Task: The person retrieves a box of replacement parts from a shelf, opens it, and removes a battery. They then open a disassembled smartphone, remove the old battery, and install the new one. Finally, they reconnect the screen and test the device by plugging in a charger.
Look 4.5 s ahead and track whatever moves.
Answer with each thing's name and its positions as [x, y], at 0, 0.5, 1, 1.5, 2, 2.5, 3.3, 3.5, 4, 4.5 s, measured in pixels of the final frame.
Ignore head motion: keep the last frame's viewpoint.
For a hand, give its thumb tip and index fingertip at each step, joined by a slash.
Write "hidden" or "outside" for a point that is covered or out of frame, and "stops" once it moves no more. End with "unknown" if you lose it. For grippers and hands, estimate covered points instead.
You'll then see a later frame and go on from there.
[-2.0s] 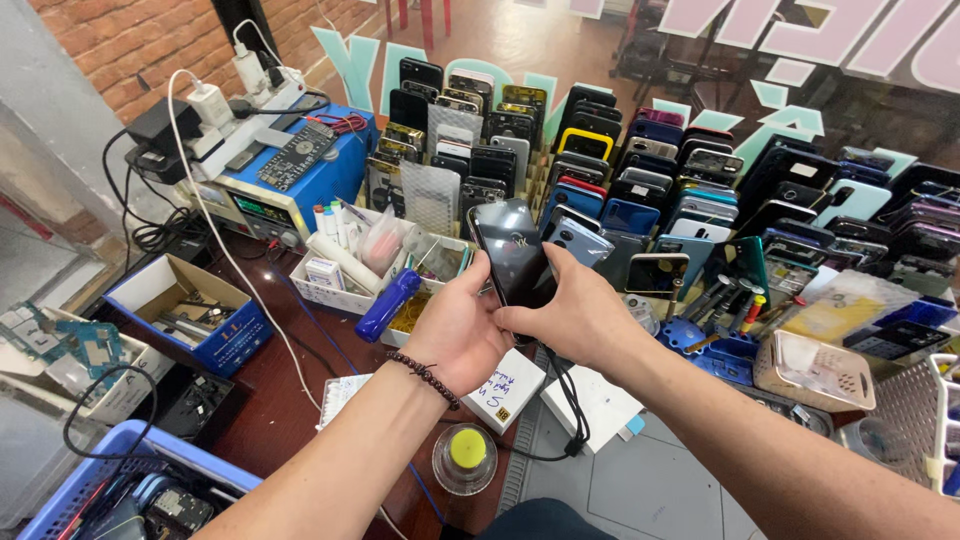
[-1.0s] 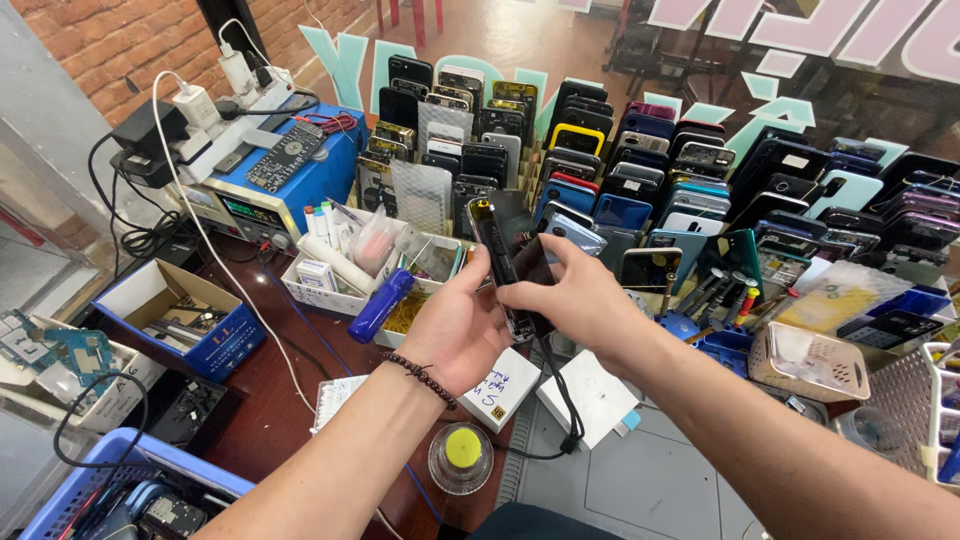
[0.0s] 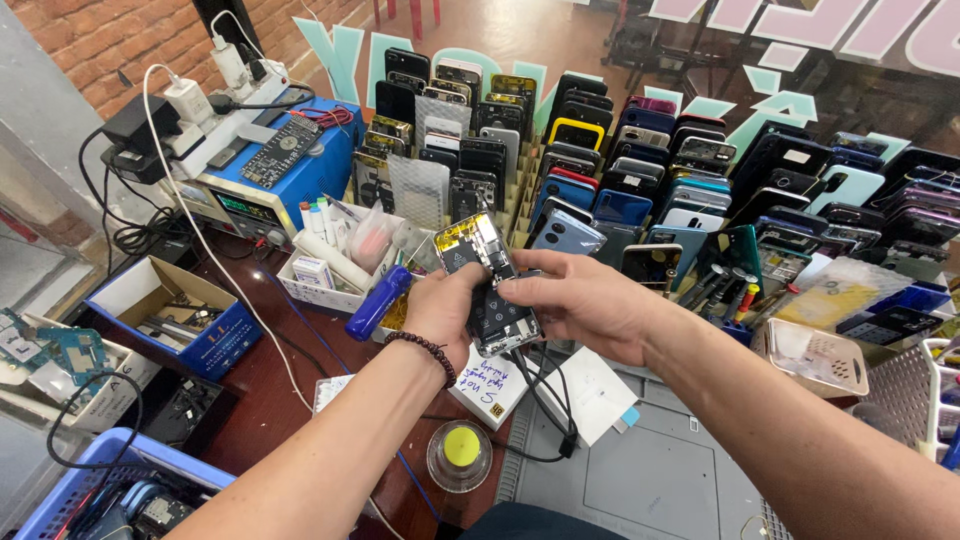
black smartphone with loose screen: [489, 283] [487, 286] [471, 285] [479, 292] [452, 285] [448, 287] [454, 288] [452, 290] [451, 289] [440, 285]
black charging cable: [552, 405] [550, 407] [546, 409] [544, 412] [530, 403] stops
left hand: [484, 267]/[484, 264] [482, 268]/[486, 263] [471, 266]/[485, 264] [466, 271]/[474, 270] [441, 263]/[445, 263] [433, 258]/[437, 258] [444, 273]/[444, 263] [441, 272]/[443, 262] [436, 264]/[432, 252] [431, 260]/[433, 248]
right hand: [507, 287]/[500, 265] [503, 289]/[497, 269] [471, 312]/[477, 276] [499, 289]/[474, 275] [482, 277]/[450, 262] [477, 282]/[447, 264] [475, 278]/[454, 266] [469, 273]/[452, 271] [471, 272]/[451, 270] [446, 304]/[446, 281]

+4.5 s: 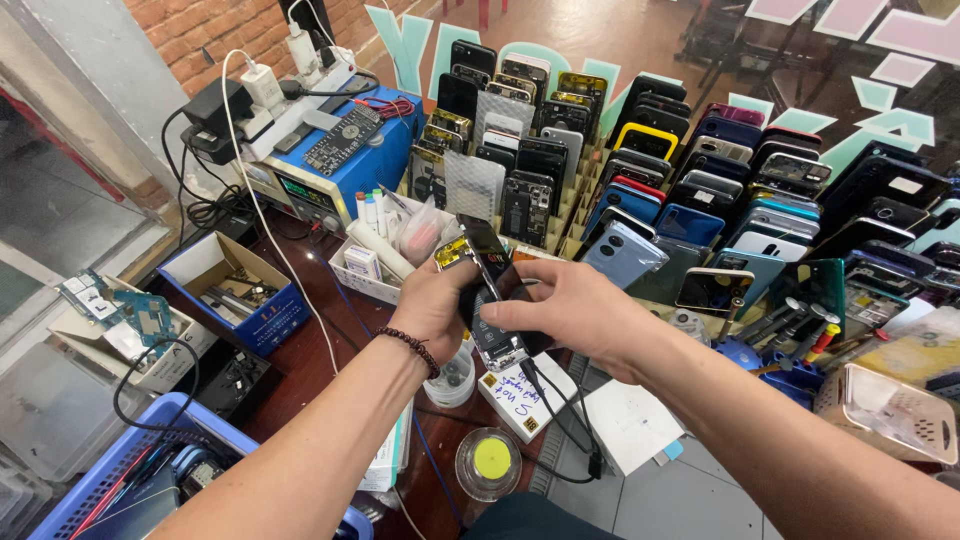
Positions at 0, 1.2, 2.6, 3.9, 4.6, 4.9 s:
black smartphone with loose screen: [486, 291] [436, 288] [413, 266] [408, 242] stops
black charging cable: [571, 420] [542, 405] [562, 397] [534, 366] stops
left hand: [479, 263]/[482, 249] [428, 261]/[426, 250] [401, 247]/[413, 235] [360, 213]/[418, 207] [349, 231]/[411, 203] [343, 220]/[412, 201]
right hand: [491, 315]/[493, 288] [436, 330]/[447, 275] [469, 312]/[481, 300] [461, 265]/[460, 290] [461, 265]/[449, 280] [465, 265]/[458, 284]

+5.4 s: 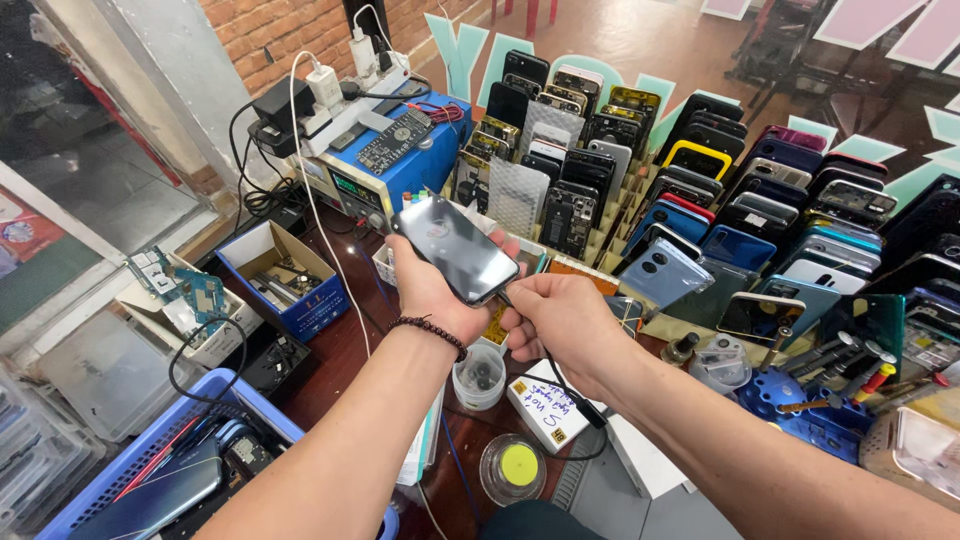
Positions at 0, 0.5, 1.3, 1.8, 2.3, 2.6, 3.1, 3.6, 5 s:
black smartphone with loose screen: [454, 251] [478, 252] [488, 267] [493, 275] [492, 282] [483, 288] [477, 291] [477, 293] [420, 316]
black charging cable: [573, 391] [566, 394] [566, 398] [565, 403] [563, 407] [565, 410] [565, 411] [566, 415] [535, 418]
left hand: [386, 232]/[472, 219] [418, 228]/[508, 226] [442, 231]/[522, 241] [437, 241]/[503, 242] [446, 250]/[496, 249] [475, 269]/[486, 268] [468, 273]/[476, 274] [468, 272]/[479, 275] [416, 295]/[422, 291]
right hand: [513, 291]/[506, 307] [489, 303]/[503, 236] [509, 296]/[509, 246] [526, 281]/[510, 250] [523, 284]/[510, 255] [515, 308]/[508, 263] [513, 316]/[502, 269] [510, 318]/[502, 268] [440, 331]/[435, 291]

